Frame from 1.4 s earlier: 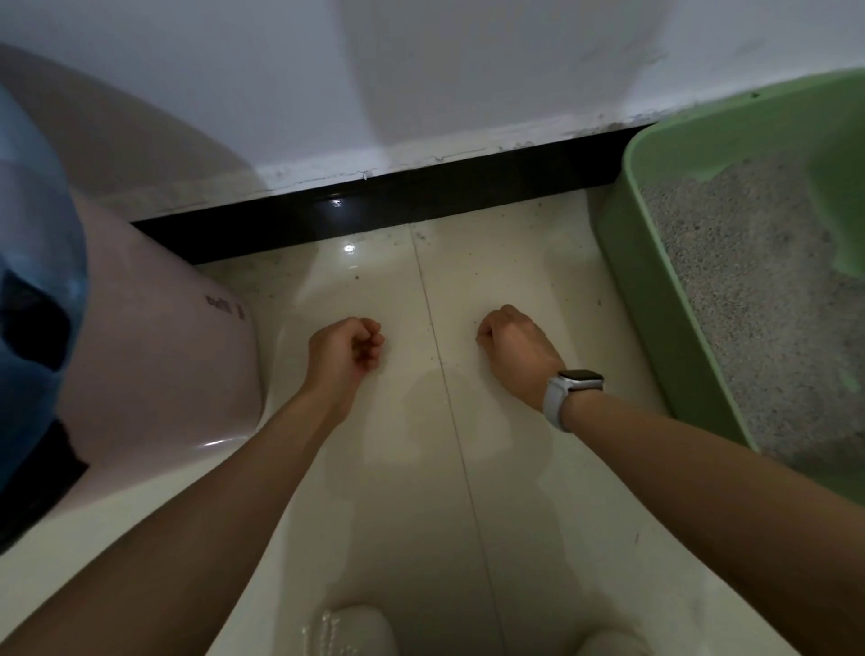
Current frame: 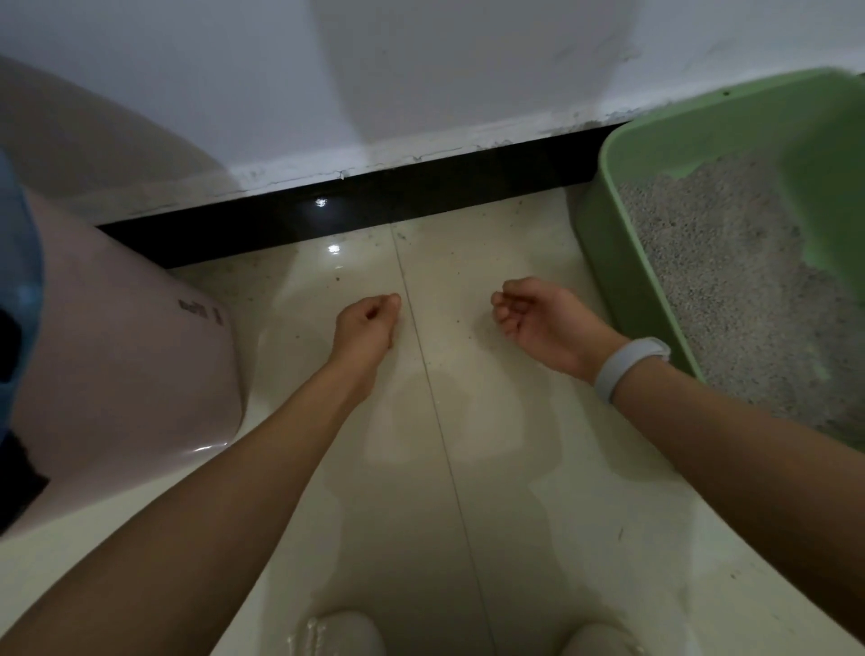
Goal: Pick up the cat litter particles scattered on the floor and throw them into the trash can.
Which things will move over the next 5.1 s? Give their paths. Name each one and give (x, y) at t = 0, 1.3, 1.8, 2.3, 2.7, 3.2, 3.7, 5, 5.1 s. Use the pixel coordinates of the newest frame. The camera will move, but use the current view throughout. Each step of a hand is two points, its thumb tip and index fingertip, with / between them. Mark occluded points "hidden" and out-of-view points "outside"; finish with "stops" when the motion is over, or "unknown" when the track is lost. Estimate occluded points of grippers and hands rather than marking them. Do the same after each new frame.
left hand: (394, 298)/(403, 309) (473, 328)/(467, 329) (435, 301)/(440, 296) (458, 317)/(455, 312) (461, 309)/(459, 311) (409, 309)/(417, 300) (405, 346)/(406, 348) (377, 339)/(391, 325) (374, 340)/(389, 331)
right hand: (499, 292)/(508, 292) (524, 294)/(531, 299) (519, 304)/(518, 313) (519, 317)/(519, 319) (534, 300)/(531, 302) (533, 313)/(528, 324) (524, 329)/(522, 331) (487, 322)/(480, 324) (495, 312)/(491, 303)

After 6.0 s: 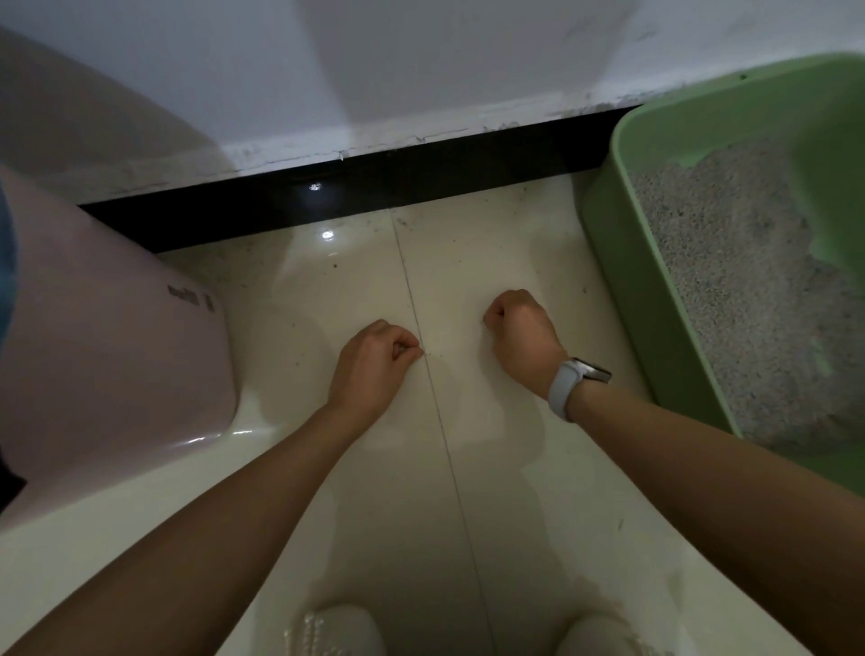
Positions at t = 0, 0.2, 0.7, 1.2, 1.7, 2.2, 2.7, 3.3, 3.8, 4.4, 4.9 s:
left hand: (415, 343)/(413, 341) (416, 339)/(413, 343) (396, 298)/(400, 317) (422, 338)/(425, 343) (432, 345)/(429, 344) (380, 338)/(377, 344) (419, 276)/(420, 285) unknown
right hand: (498, 317)/(493, 315) (512, 300)/(503, 300) (494, 318)/(493, 321) (484, 325)/(481, 329) (478, 330)/(466, 331) (460, 350)/(447, 344) (465, 319)/(446, 313) unknown

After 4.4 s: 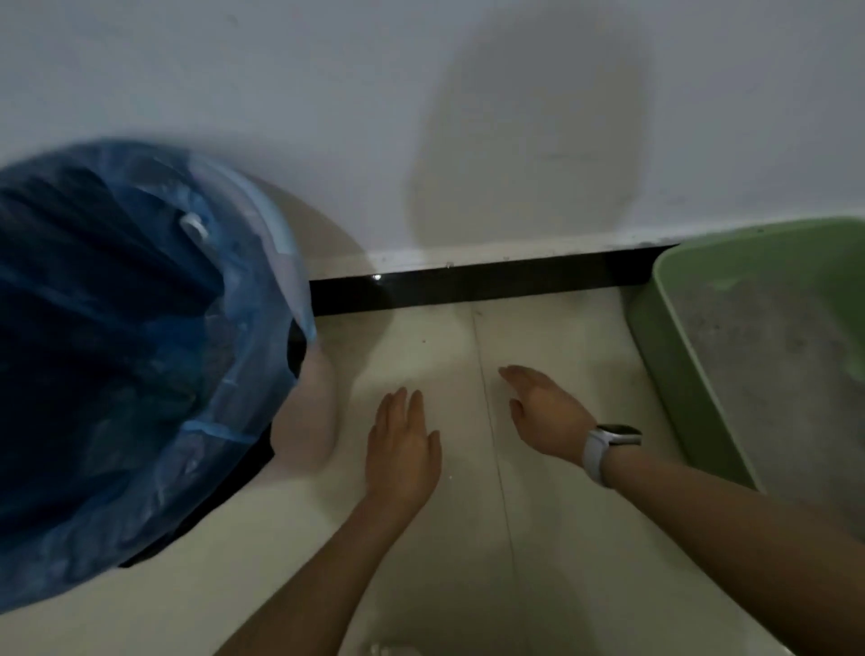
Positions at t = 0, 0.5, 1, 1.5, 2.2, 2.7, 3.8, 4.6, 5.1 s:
left hand: (432, 419)/(413, 377) (424, 414)/(391, 376) (388, 416)/(378, 393) (422, 403)/(403, 370) (374, 472)/(363, 443) (416, 478)/(389, 427) (404, 450)/(370, 467) (381, 443)/(375, 460) (331, 495)/(326, 528)
right hand: (513, 396)/(502, 359) (452, 372)/(422, 326) (436, 394)/(393, 363) (507, 418)/(482, 386) (444, 449)/(411, 400) (490, 458)/(455, 418) (463, 469)/(449, 441) (439, 495)/(436, 429) (400, 455)/(401, 428)

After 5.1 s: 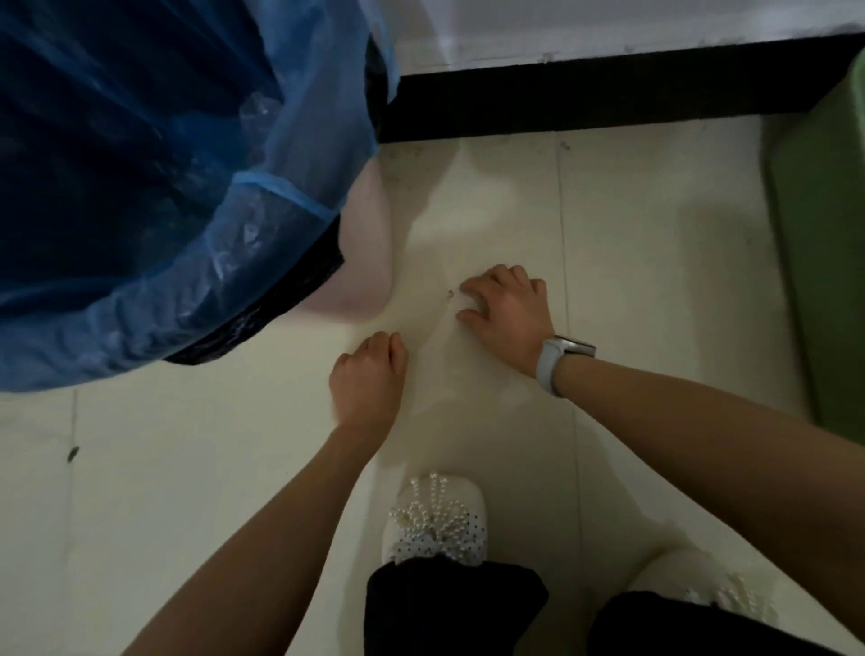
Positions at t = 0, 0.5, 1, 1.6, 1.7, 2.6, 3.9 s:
left hand: (390, 338)/(385, 368) (373, 337)/(368, 373) (387, 336)/(376, 369) outside unknown
right hand: (461, 306)/(462, 279) (451, 298)/(453, 300) (478, 288)/(472, 289) outside outside (545, 187)/(538, 141) (463, 310)/(465, 311)

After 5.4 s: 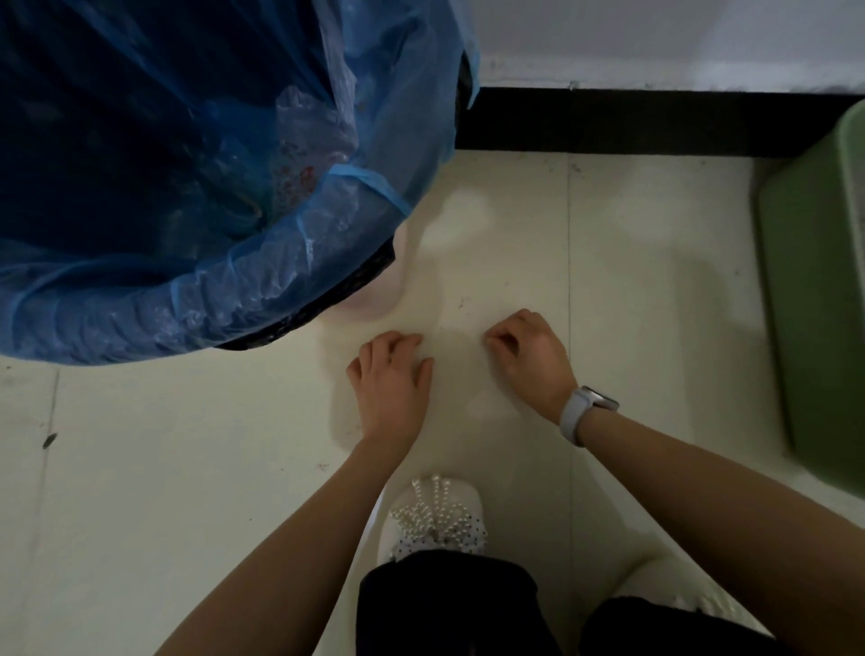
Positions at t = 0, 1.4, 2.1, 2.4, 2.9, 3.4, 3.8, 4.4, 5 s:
left hand: (426, 364)/(413, 344) (416, 353)/(422, 352) (468, 344)/(464, 341) (468, 351)/(463, 356) (424, 337)/(424, 344) (519, 287)/(514, 300) outside outside (706, 170)/(715, 114)
right hand: (493, 340)/(492, 343) (473, 304)/(475, 308) (551, 316)/(544, 320) (526, 312)/(523, 316) (494, 299)/(496, 292) (543, 279)/(527, 265) outside outside (838, 210)/(817, 162)

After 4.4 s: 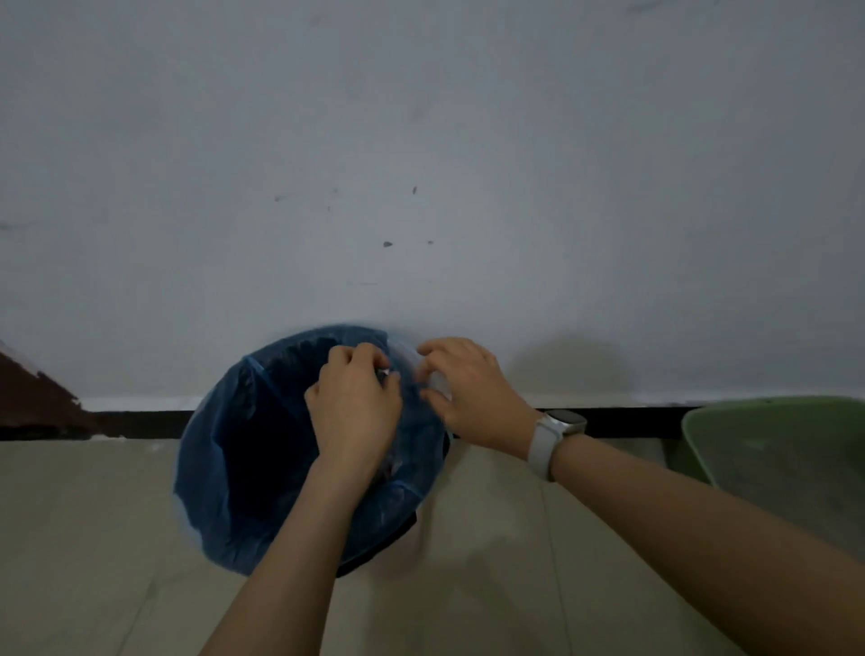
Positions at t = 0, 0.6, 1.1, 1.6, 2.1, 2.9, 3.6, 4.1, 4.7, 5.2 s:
cluster of gray cat litter particles: hidden hidden hidden hidden hidden hidden (611, 530) (598, 517) (592, 519) hidden
left hand: (393, 365)/(386, 359) (594, 459)/(592, 427) (592, 525)/(576, 475) (577, 498)/(559, 464) (549, 478)/(539, 450) (552, 476)/(538, 456) (609, 529)/(600, 491) (591, 554)/(586, 510) (572, 531)/(564, 491) (549, 522)/(540, 488)
right hand: (424, 387)/(418, 377) (681, 481)/(660, 451) (682, 552)/(691, 515) (617, 507)/(632, 489) (600, 456)/(617, 440) (586, 508)/(576, 485) (638, 493)/(652, 464) (609, 555)/(603, 522) (607, 567)/(608, 526) (578, 517)/(582, 487)

